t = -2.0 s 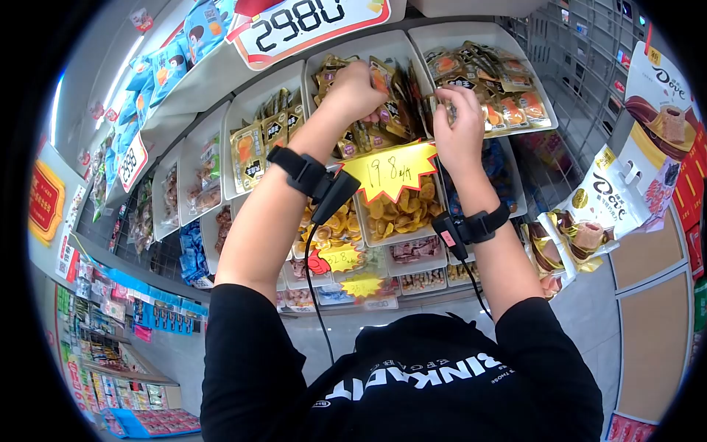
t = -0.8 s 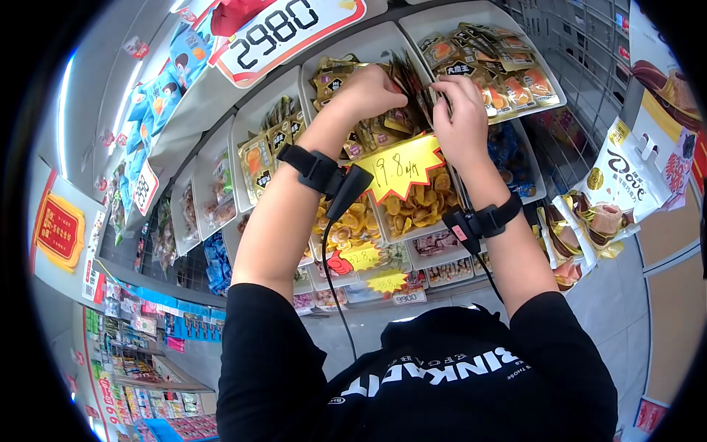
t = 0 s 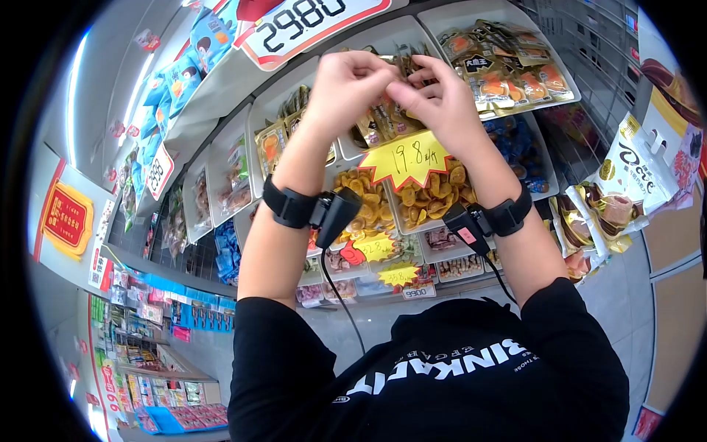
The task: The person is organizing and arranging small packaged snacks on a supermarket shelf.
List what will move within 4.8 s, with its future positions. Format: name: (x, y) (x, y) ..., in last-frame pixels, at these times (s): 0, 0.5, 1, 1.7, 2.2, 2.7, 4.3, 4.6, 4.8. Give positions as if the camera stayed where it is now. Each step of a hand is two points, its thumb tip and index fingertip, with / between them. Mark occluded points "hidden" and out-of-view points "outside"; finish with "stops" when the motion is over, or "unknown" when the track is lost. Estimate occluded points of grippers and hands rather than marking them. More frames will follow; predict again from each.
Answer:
gold snack packet with orange picture: (402, 75) (424, 69) (390, 66) (402, 85) (395, 92) (410, 95) hidden hidden hidden
gold snack packet with orange picture: hidden hidden hidden hidden hidden hidden hidden (415, 76) (392, 63)
left hand: (393, 67)/(392, 73) (404, 79)/(396, 81) (387, 67)/(383, 74) (381, 82)/(377, 85) (385, 79)/(378, 74) (412, 78)/(393, 64) (434, 93)/(416, 86) (401, 55)/(398, 64) (375, 44)/(372, 57)
right hand: (390, 91)/(412, 60) (438, 72)/(428, 64) (473, 68)/(474, 56) (448, 85)/(453, 44) (419, 95)/(423, 82) (473, 101)/(477, 88) (468, 113)/(466, 100) stops

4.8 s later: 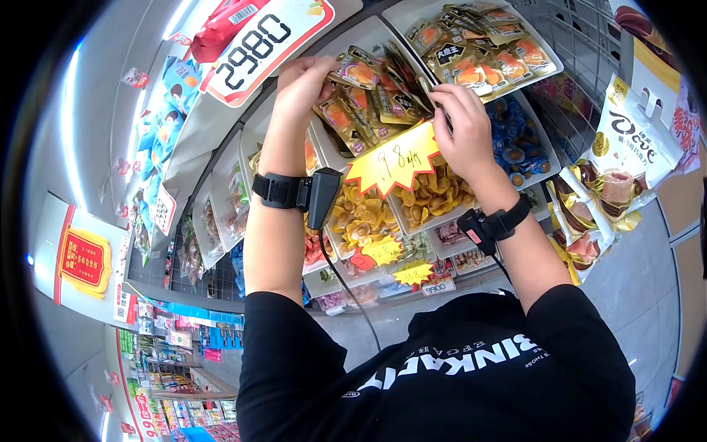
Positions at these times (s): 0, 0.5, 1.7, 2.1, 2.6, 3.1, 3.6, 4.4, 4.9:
gold snack packet with orange picture: (356, 72) (383, 75) hidden hidden hidden hidden hidden hidden hidden
gold snack packet with orange picture: hidden hidden (392, 70) (375, 86) (391, 124) (364, 117) (383, 87) (405, 94) (404, 93)
left hand: (334, 57)/(334, 70) (369, 53)/(365, 66) (384, 55)/(375, 59) (344, 95)/(347, 94) (362, 141)/(353, 131) (346, 115)/(347, 128) (370, 74)/(364, 87) (410, 75)/(397, 74) (396, 89)/(384, 87)
right hand: (441, 108)/(438, 95) (441, 107)/(437, 96) (441, 108)/(437, 96) (424, 104)/(431, 81) (398, 118)/(373, 125) (420, 109)/(426, 127) (449, 106)/(452, 94) (446, 109)/(451, 91) unknown

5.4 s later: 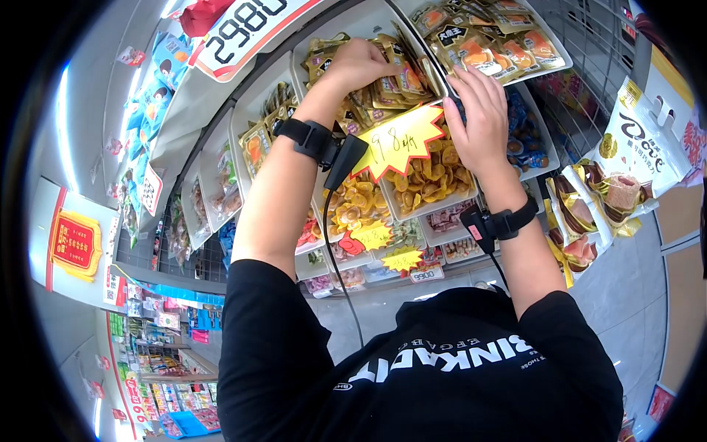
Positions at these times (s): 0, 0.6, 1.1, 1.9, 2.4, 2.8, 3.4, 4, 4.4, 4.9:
gold snack packet with orange picture: hidden hidden hidden hidden hidden (413, 64) (382, 89) (325, 162) (345, 76) (377, 64)
left hand: (400, 69)/(380, 69) (343, 72)/(332, 98) (283, 212)/(291, 227) (326, 317)/(331, 322) (318, 324)/(324, 329) (330, 310)/(336, 315) (322, 255)/(331, 259) (343, 180)/(358, 168) (320, 62)/(333, 67) (375, 49)/(360, 56)

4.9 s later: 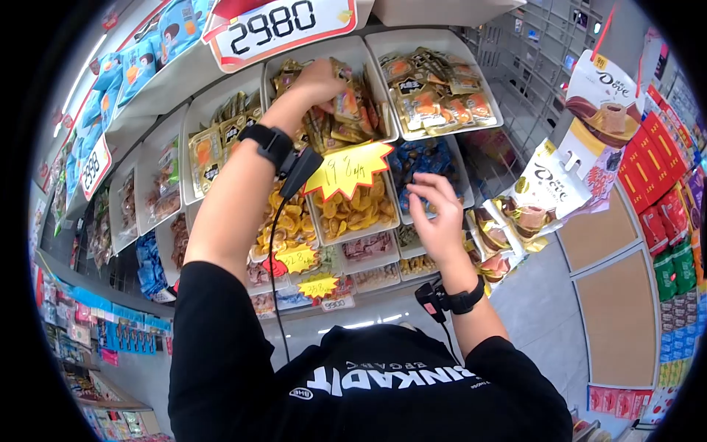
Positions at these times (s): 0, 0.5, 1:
left hand: (350, 86)/(332, 88) (337, 91)/(329, 93) (355, 101)/(356, 87)
right hand: (414, 195)/(413, 186) (412, 210)/(411, 200) (408, 219)/(406, 209)

